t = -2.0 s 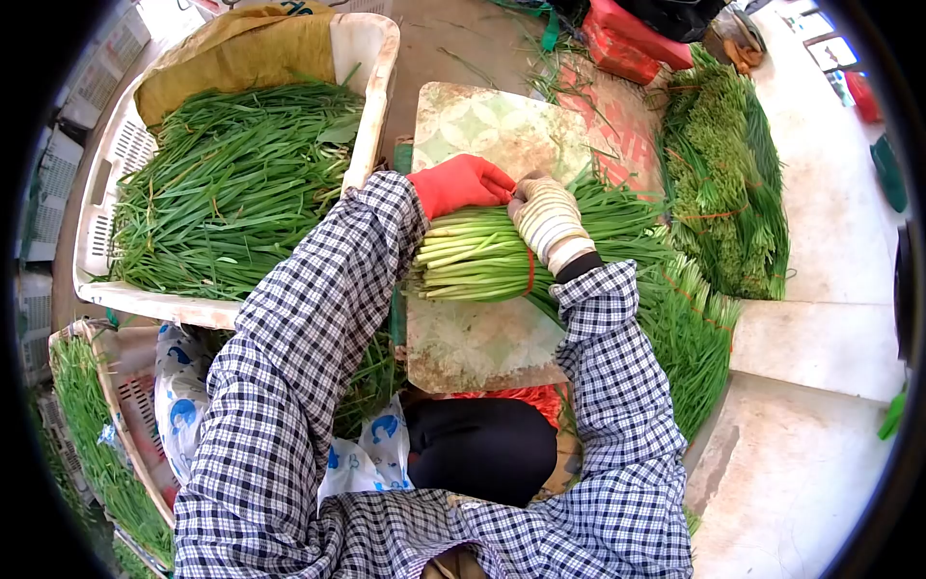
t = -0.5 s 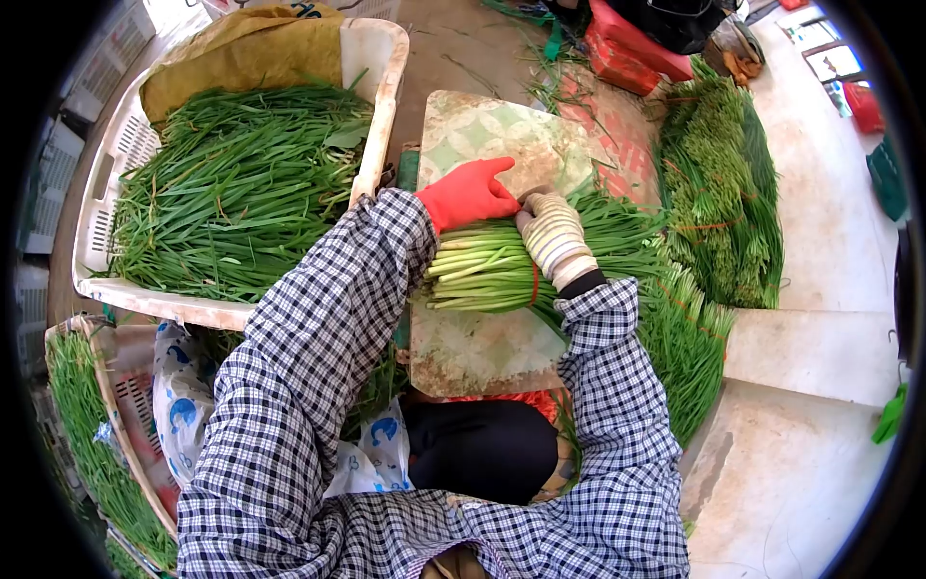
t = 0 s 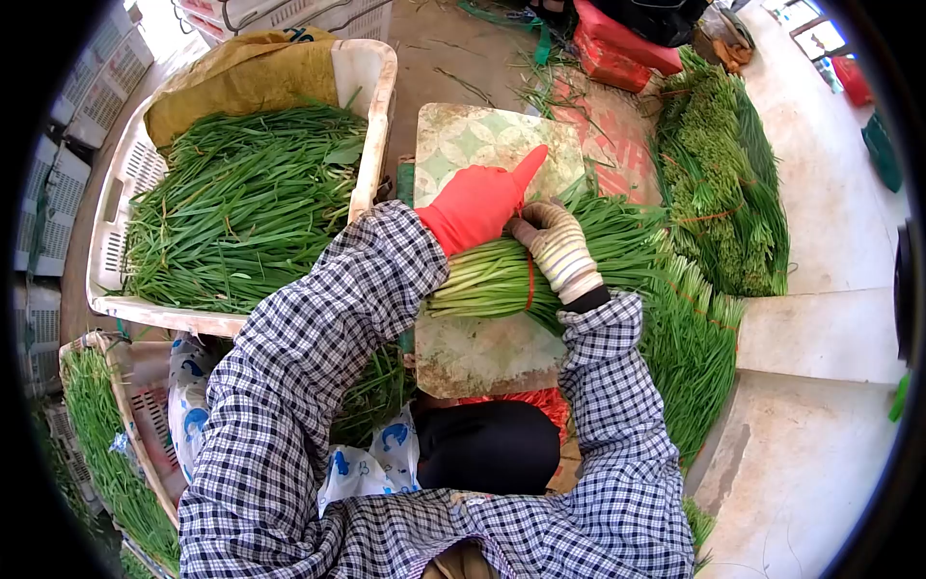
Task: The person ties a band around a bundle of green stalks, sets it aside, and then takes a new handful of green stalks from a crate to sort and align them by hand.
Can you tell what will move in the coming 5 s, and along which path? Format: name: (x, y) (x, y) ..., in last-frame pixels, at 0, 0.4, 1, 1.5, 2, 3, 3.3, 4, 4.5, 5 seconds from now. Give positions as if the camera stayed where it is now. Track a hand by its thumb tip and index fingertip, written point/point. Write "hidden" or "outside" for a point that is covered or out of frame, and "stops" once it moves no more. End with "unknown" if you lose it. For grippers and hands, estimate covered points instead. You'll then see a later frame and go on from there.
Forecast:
tied bundle of green stalks: (547, 266) (552, 259) (561, 270) (562, 270) (578, 272) (575, 265) (654, 228) (662, 254) (552, 290) (589, 298)
red tie band: (530, 278) (532, 271) (530, 279) (530, 306) (526, 314) (543, 292) (571, 311) hidden hidden hidden
left hand: (508, 201)/(538, 151) (526, 307)/(504, 220) (525, 319)/(525, 228) (542, 278)/(539, 236) (529, 277)/(519, 266) (546, 241)/(518, 247) (555, 260)/(566, 211) (515, 241)/(546, 213) (559, 265)/(546, 236) (553, 303)/(561, 247)
right hand: (510, 231)/(513, 221) (533, 222)/(522, 222) (574, 258)/(577, 232) (538, 247)/(528, 250) (541, 260)/(530, 264) (530, 336)/(520, 285) (592, 326)/(614, 257) (479, 368)/(497, 316) (477, 405)/(482, 355) (533, 282)/(534, 272)

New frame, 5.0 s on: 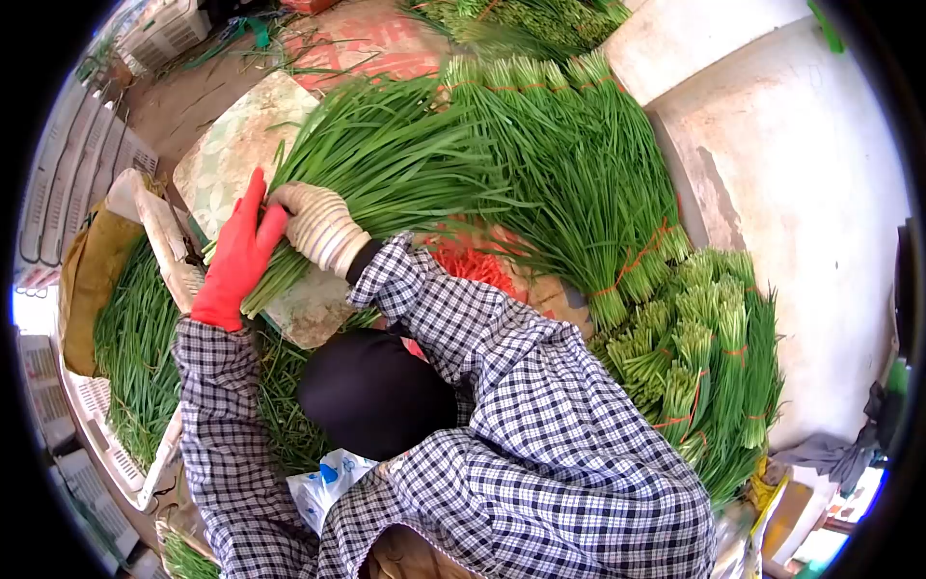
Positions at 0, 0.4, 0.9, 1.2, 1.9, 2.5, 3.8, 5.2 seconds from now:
tied bundle of green stalks: (369, 166) (357, 160) (344, 158) (355, 157) (364, 171) (354, 172) (632, 99) (661, 184)
left hand: (284, 214)/(263, 165) (315, 237)/(287, 184) (313, 258)/(263, 189) (295, 221)/(276, 184) (290, 222)/(276, 167) (277, 209)/(244, 169) outside (229, 535)/(211, 529)
right hand: (272, 212)/(273, 202) (213, 209)/(215, 203) (263, 200)/(270, 187) (256, 207)/(268, 217) (295, 243)/(301, 263) (324, 223)/(314, 235) (700, 148)/(721, 99) (497, 234)/(496, 235)

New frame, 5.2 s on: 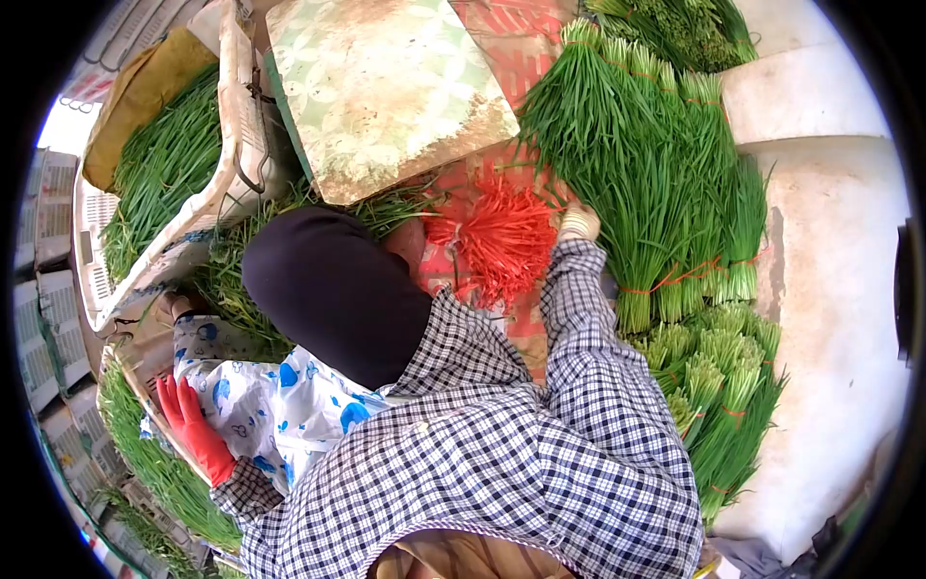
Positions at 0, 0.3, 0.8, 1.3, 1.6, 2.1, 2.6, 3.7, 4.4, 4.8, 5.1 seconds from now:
red tie band: hidden (523, 151) (395, 96) (376, 52) stops
handful of loose green stalks: hidden hidden hidden hidden hidden hidden (132, 243) (61, 261) (174, 479) (281, 411) (259, 375)
left hand: (177, 390)/(161, 376) (153, 377)/(138, 365) (150, 408)/(127, 400) (103, 335)/(79, 316) (123, 317)/(98, 298) (115, 321)/(91, 303) (115, 317)/(92, 299) (53, 285)/(37, 254) (101, 467)/(89, 415) (235, 423)/(231, 387) (199, 357)/(204, 326)
right hand: (574, 194)/(572, 196) (531, 114)/(532, 113) outside (120, 122)/(106, 84) (118, 255)/(98, 215) (143, 263)/(112, 237) (142, 255)/(117, 236) (76, 272)/(65, 261) (104, 455)/(109, 417) (253, 376)/(269, 348) (204, 298)/(241, 291)

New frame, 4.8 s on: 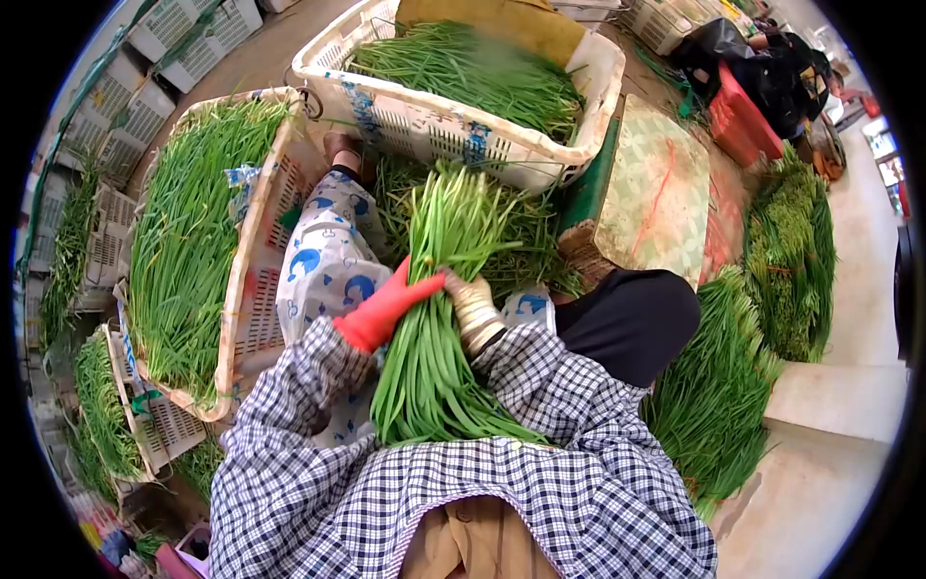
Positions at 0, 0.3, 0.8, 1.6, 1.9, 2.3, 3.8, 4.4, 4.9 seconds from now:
handful of loose green stalks: (441, 311) (443, 272) (422, 216) (359, 286) (342, 297) (361, 295) (363, 333) (384, 332) (397, 339)
left hand: (440, 278)/(443, 255) (455, 210)/(455, 199) (418, 310)/(372, 225) (349, 405)/(355, 354) (341, 403)/(337, 346) (354, 402)/(339, 340) (311, 371)/(334, 339) (320, 373)/(333, 346) (329, 371)/(334, 352)
right hand: (440, 268)/(451, 266) (471, 186)/(468, 212) (417, 196)/(422, 177) (416, 262)/(413, 243) (523, 176)/(498, 174) (429, 221)/(422, 217) (409, 268)/(430, 245) (572, 149)/(547, 137) (438, 276)/(425, 271)

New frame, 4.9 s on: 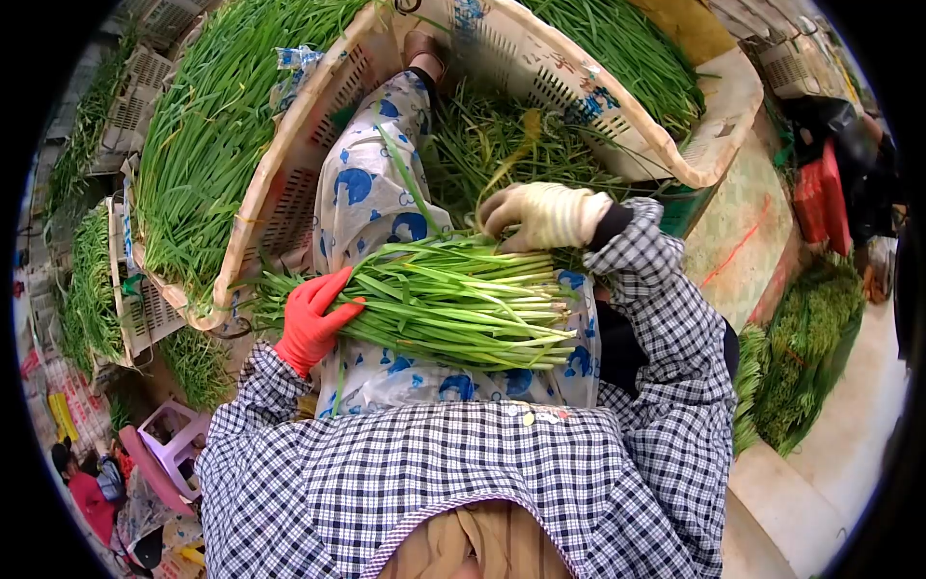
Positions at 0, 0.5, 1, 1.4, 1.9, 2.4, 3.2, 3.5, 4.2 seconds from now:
handful of loose green stalks: (434, 301) (441, 299) (438, 301) (439, 305) (432, 308) (426, 309) (445, 298) (443, 282) (436, 247)
left hand: (347, 314)/(360, 299) (349, 313)/(362, 299) (347, 311)/(358, 295) (347, 313)/(358, 299) (342, 314)/(360, 300) (347, 316)/(362, 302) (349, 307)/(352, 286) (347, 309)/(355, 269) (351, 309)/(348, 254)
right hand: (504, 250)/(491, 237) (556, 169)/(523, 139) (589, 153)/(577, 139) (457, 222)/(454, 216) (643, 73)/(613, 75) (489, 296)/(497, 282) (582, 295)/(567, 271) (663, 246)/(657, 189) (566, 320)/(573, 255)

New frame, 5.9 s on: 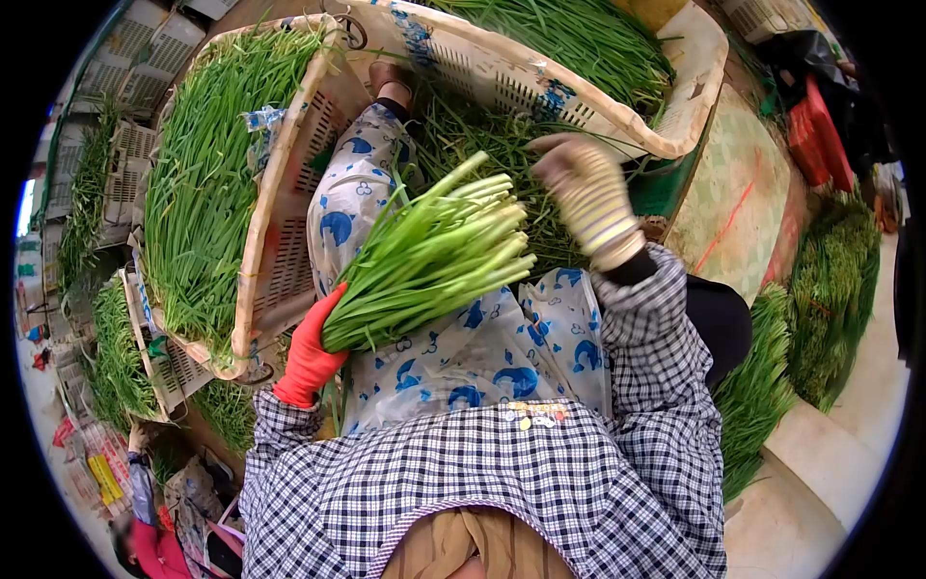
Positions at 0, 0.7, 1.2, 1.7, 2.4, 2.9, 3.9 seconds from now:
handful of loose green stalks: (420, 261) (383, 241) (377, 244) (372, 242) (370, 242) (386, 254) (390, 260)
left hand: (351, 343)/(342, 288) (347, 362)/(348, 302) (351, 365)/(362, 309) (353, 360)/(366, 310) (364, 351)/(374, 302) (371, 374)/(379, 320) (374, 369)/(378, 309)
right hand: (550, 157)/(537, 163) (482, 198)/(497, 176) (460, 220)/(468, 208) (454, 259)/(464, 246) (597, 212)/(597, 184) (434, 165)/(424, 148) (438, 184)/(433, 170)

